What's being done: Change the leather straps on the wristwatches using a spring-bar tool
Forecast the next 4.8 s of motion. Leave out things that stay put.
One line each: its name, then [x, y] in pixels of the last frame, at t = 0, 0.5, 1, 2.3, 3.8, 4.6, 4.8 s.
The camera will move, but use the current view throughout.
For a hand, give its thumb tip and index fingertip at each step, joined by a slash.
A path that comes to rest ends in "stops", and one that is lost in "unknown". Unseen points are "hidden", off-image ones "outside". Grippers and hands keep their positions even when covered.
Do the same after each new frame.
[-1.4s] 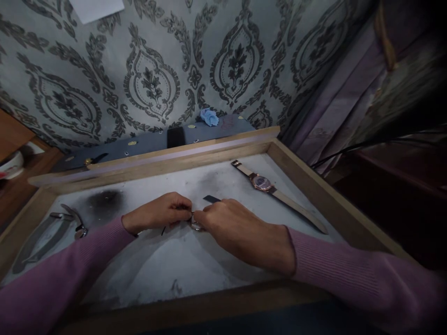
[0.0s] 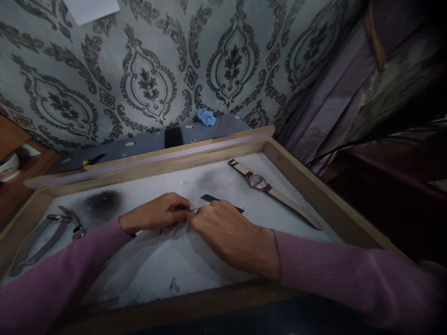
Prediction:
left hand: [191, 217]/[185, 225] [191, 217]/[184, 225] [194, 217]/[188, 227] [188, 218]/[186, 225] [183, 211]/[183, 218] stops
right hand: [204, 224]/[199, 228] [213, 214]/[209, 221] [196, 206]/[202, 215] [193, 212]/[200, 211] [193, 211]/[194, 216] stops

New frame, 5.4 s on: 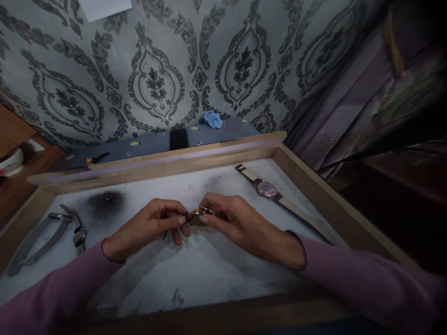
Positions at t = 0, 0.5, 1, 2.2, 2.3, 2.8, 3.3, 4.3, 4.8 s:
left hand: [190, 221]/[191, 227] [189, 219]/[191, 226] [190, 220]/[191, 227] [189, 219]/[192, 225] [189, 219]/[192, 225] [189, 219]/[193, 229] [191, 222]/[189, 234] [188, 226]/[188, 236] [191, 226]/[189, 232]

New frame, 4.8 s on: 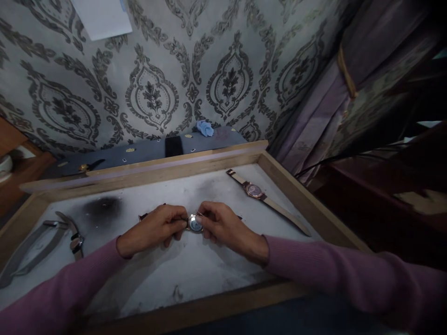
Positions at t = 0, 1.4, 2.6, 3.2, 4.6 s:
thin metal spring-bar tool: [201, 214] [198, 212] [195, 221] stops
right hand: [195, 219]/[198, 224] [201, 213]/[193, 218] [198, 222]/[197, 229] [198, 223]/[200, 233] [200, 223]/[205, 233]

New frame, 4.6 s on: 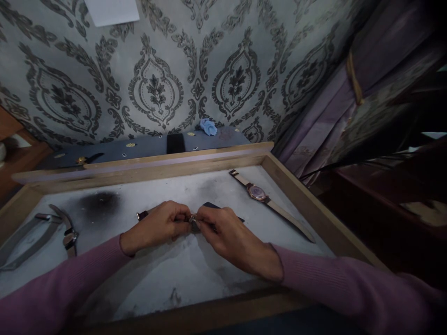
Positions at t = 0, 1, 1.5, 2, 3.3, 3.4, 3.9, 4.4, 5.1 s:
round metal watch with one strap half: [194, 224] [194, 223] [193, 223] [195, 222] [192, 208] [193, 213] [196, 216] [197, 213] [198, 212]
thin metal spring-bar tool: [196, 221] [195, 220] [194, 220] hidden [201, 200] [200, 200] [203, 199] [213, 207] [213, 206]
left hand: [192, 229]/[192, 232] [193, 229]/[192, 232] [195, 228]/[194, 233] [197, 226]/[193, 231] [192, 214]/[189, 217] [195, 218]/[190, 221] [194, 219]/[187, 221] [195, 216]/[189, 218] [196, 215]/[188, 217]
right hand: [201, 223]/[207, 234] [202, 224]/[205, 237] [201, 223]/[202, 237] [204, 220]/[207, 232] [199, 205]/[195, 215] [193, 207]/[194, 215] [192, 211]/[197, 216] [195, 208]/[195, 215] [197, 208]/[196, 214]

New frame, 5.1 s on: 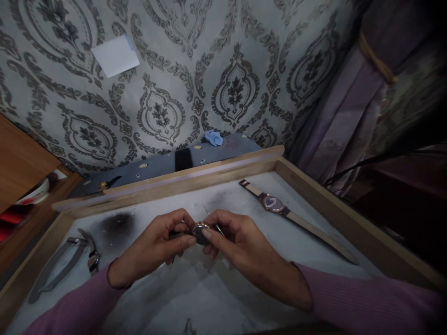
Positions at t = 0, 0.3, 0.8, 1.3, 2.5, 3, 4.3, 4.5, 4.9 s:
left hand: [199, 237]/[194, 238] [200, 238]/[194, 241] [197, 235]/[196, 244] [196, 237]/[193, 243] [193, 230]/[189, 239] [192, 229]/[194, 239] [193, 233]/[197, 243] [193, 234]/[196, 245] [194, 236]/[196, 248]

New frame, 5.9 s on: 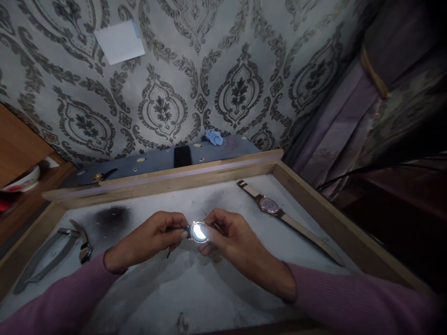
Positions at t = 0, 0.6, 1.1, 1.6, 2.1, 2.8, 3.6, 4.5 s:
round metal watch with one strap half: [199, 232] [197, 234] [195, 236] [193, 237] [195, 242] stops
thin metal spring-bar tool: [215, 224] [211, 225] [208, 228] [210, 208] [195, 238] stops
left hand: [192, 235]/[190, 241] [194, 237]/[194, 243] [195, 241]/[194, 248] [194, 243]/[192, 249] [196, 245]/[192, 255] stops
right hand: [195, 227]/[203, 232] [193, 229]/[203, 234] [190, 231]/[200, 237] [208, 220]/[202, 223] [201, 241]/[204, 253] [200, 243]/[199, 258] [200, 243]/[202, 260] [200, 244]/[206, 262]

